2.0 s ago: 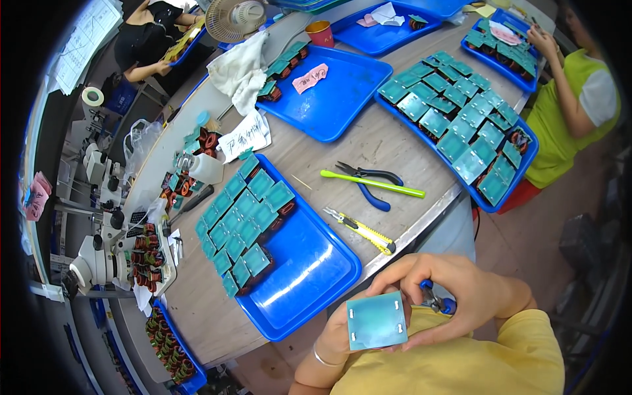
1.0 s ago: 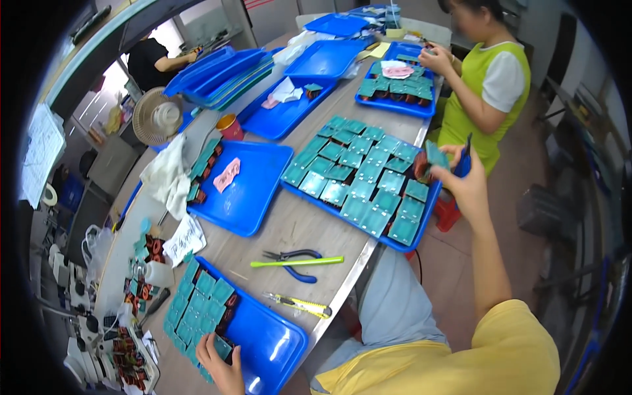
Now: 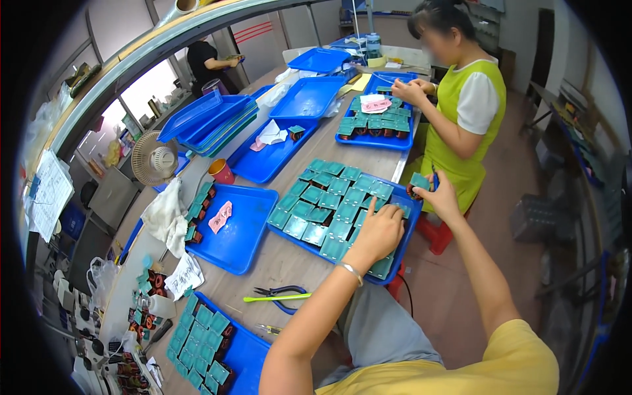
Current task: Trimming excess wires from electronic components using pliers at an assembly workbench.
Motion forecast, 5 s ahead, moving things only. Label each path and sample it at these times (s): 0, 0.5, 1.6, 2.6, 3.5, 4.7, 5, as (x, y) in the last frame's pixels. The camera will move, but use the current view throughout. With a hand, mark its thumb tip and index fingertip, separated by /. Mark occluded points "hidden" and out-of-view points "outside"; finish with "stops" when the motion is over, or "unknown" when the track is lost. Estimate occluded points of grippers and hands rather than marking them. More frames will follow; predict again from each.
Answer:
teal square board with copper coil: (419, 184) (403, 197) (398, 173) stops
blue-handled flush cutters: (434, 182) (427, 195) (423, 254) (413, 203) (273, 304) (276, 299) (276, 299)
blue tray packed with teal components: (344, 215) (344, 215) (353, 224) (349, 185) stops
bundle of paper slips with green clip: (185, 277) (185, 277) (185, 277) (185, 277) (184, 257) (219, 283) (216, 286)
left hand: (401, 225)/(400, 214) (391, 241)/(388, 220) (321, 260)/(328, 255) (237, 269)/(234, 260) (176, 274)/(179, 279) (209, 317)/(215, 307) (204, 319)/(217, 313)
right hand: (416, 190)/(432, 183) (413, 200)/(417, 197) (413, 247)/(416, 233) (396, 203)/(394, 198) (276, 313)/(265, 295) (222, 266)/(221, 270) (232, 259)/(226, 263)

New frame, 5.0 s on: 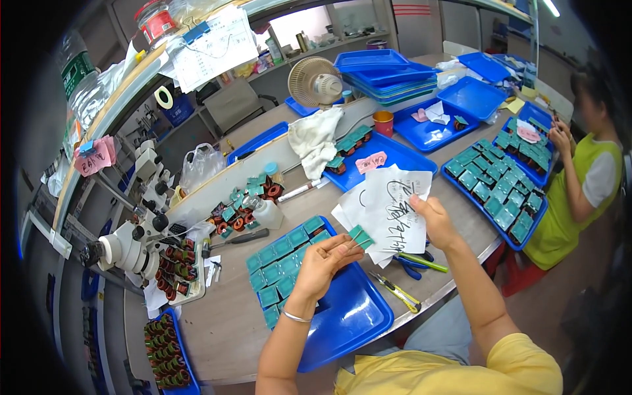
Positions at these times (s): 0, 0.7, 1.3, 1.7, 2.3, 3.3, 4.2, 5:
bundle of paper slips with green clip: (371, 217) (383, 211) (379, 214) (378, 207) (321, 188) (320, 197) stops
white handwritten paper slip: (405, 209) (416, 222) (414, 221) (428, 218) (523, 188) (516, 196) stops
white handwritten paper slip: hidden hidden (382, 261) (386, 258) (397, 271) (336, 188) (320, 193) (320, 193)
blue plastic tray: (371, 61) (371, 61) (371, 61) (371, 61) (371, 61) (371, 61) (370, 57) (519, 191)
left hand: (347, 243)/(355, 242) (359, 238)/(365, 234) (356, 237)/(366, 244) (349, 233)/(360, 239) (300, 192)/(305, 202) (294, 217)/(290, 211) (289, 350)/(284, 344) (284, 337)/(268, 322)
right hand: (408, 199)/(393, 201) (420, 209)/(410, 206) (430, 210)/(414, 209) (441, 210)/(426, 207) (528, 187)/(532, 179) (362, 187)/(364, 187) (386, 72)/(384, 66) (600, 225)/(607, 206)

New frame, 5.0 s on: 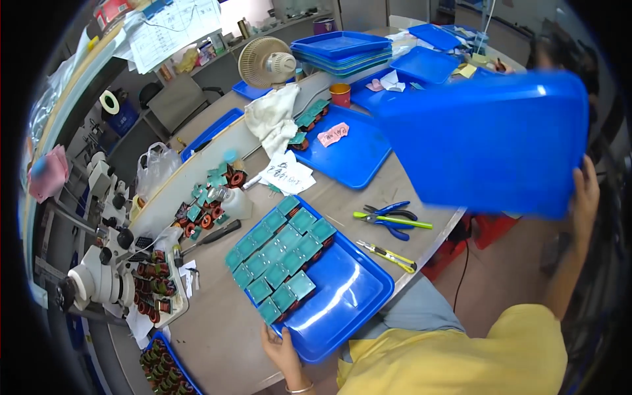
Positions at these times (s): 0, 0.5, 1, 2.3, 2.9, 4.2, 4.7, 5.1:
blue-handled flush cutters: (387, 214) (387, 214) (361, 226) (373, 247) (402, 299) (418, 297) (418, 299) (416, 306)
blue plastic tray: (486, 143) (530, 220) (472, 218) (425, 218) stops
black and blue needle-nose pliers: (391, 221) (391, 221) (365, 230) (366, 254) stops
lime green stick tool: (393, 220) (393, 220) (378, 238) (370, 264) stops
teal square board with copper coil: (301, 285) (301, 285) (301, 285) (301, 285) (301, 285) (384, 342) (391, 341) (385, 341)
left hand: (283, 332)/(261, 321) (267, 333)/(247, 321) (404, 235)/(402, 224) (394, 288)/(401, 275) (314, 306)/(293, 290) (387, 359)/(365, 324) (374, 354)/(377, 323) (393, 367)/(380, 323)
right hand: (568, 164)/(572, 150) (597, 252)/(591, 236) (538, 249)/(544, 239) (413, 256)/(392, 255) (401, 313)/(396, 295) (408, 336)/(395, 310) (407, 354)/(394, 311) (397, 359)/(393, 315)

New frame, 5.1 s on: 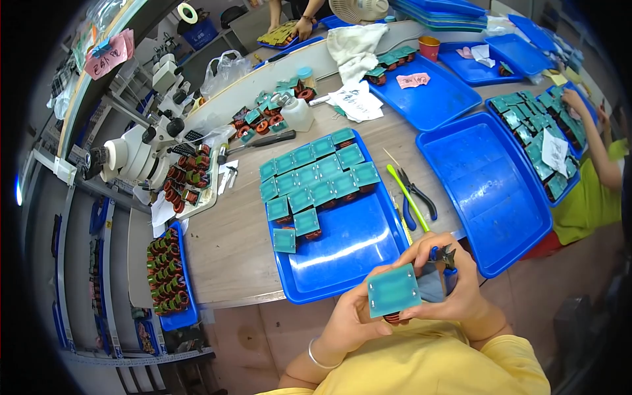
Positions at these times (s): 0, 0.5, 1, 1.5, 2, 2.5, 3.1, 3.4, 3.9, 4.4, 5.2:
blue-handled flush cutters: (445, 265) (442, 270) (428, 309) (439, 314) (448, 308) (442, 300) (434, 308) (431, 305) (439, 289) (438, 294) (434, 295)
teal square board with copper coil: (394, 291) (384, 285) (380, 299) (394, 307) (414, 302) (412, 288) (407, 295) (404, 292) (402, 312) (409, 317) (413, 315)
left hand: (387, 330)/(398, 275) (376, 308)/(374, 260) (410, 328)/(375, 270) (422, 334)/(390, 276) (434, 327)/(411, 274) (425, 311)/(408, 264) (418, 322)/(402, 267) (418, 318)/(400, 267) (415, 342)/(401, 283) (418, 345)/(409, 287) unknown
right hand: (396, 322)/(417, 265) (400, 307)/(420, 260) (421, 332)/(437, 290) (433, 334)/(450, 294) (436, 329)/(455, 291) (431, 317)/(449, 288) (426, 329)/(444, 289) (424, 323)/(446, 294) (428, 312)/(449, 273) (428, 314)/(451, 278) (422, 317)/(445, 277)

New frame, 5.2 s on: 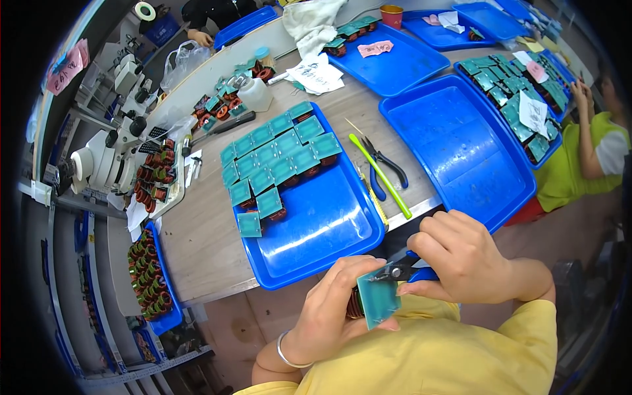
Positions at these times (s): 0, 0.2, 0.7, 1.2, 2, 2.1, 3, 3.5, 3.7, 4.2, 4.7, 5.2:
blue-handled flush cutters: (408, 270) (407, 271) (424, 287) (401, 217) (410, 143) (407, 154) (441, 230) (434, 266) (421, 280) (444, 250) (398, 275) (397, 287)
teal square board with copper coil: (377, 297) (378, 296) (343, 271) (380, 228) (396, 104) stops
teal square board with copper coil: (269, 203) (269, 203) (269, 203) (269, 203) (279, 215) (282, 217) (346, 245) (348, 247) (342, 249) (326, 244) (316, 270) (322, 286)
right hand: (397, 296)/(420, 249) (397, 297)/(421, 251) (414, 303)/(431, 265) (384, 243)/(388, 200) (396, 151)/(405, 132) (394, 165)/(401, 147) (383, 278)/(412, 238) (367, 282)/(404, 254) (363, 278)/(397, 262) (397, 265)/(418, 239) (389, 299)/(404, 251) (395, 308)/(419, 267)

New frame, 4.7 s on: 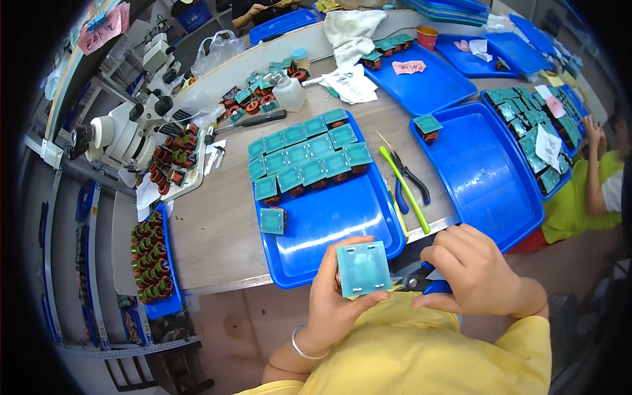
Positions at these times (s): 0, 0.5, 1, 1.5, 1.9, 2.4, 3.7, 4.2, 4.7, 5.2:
blue-handled flush cutters: (423, 282) (420, 293) (426, 291) (451, 246) (415, 254) (471, 121) (437, 233) (433, 241) (417, 250) (418, 288)
teal square board with copper coil: (363, 269) (370, 284) (378, 278) (379, 278) (390, 263) (459, 123) (449, 120) stops
teal square board with copper coil: (273, 220) (273, 220) (273, 220) (273, 220) (273, 220) (275, 221) (373, 275) (380, 275) (347, 259) (364, 280)
left hand: (393, 295)/(362, 239) (400, 303)/(370, 248) (404, 303)/(378, 246) (388, 311)/(389, 251) (403, 282)/(370, 218) (290, 230)/(261, 223) (353, 296)/(374, 244) (370, 298)/(381, 235) (375, 291)/(353, 225) (404, 310)/(368, 244)
right hand: (412, 305)/(431, 260) (416, 314)/(442, 277) (421, 309)/(444, 274) (417, 285)/(432, 235) (396, 290)/(394, 243) (454, 133)/(470, 120) (407, 286)/(419, 248) (394, 297)/(412, 249) (402, 279)/(413, 236) (414, 309)/(434, 269)

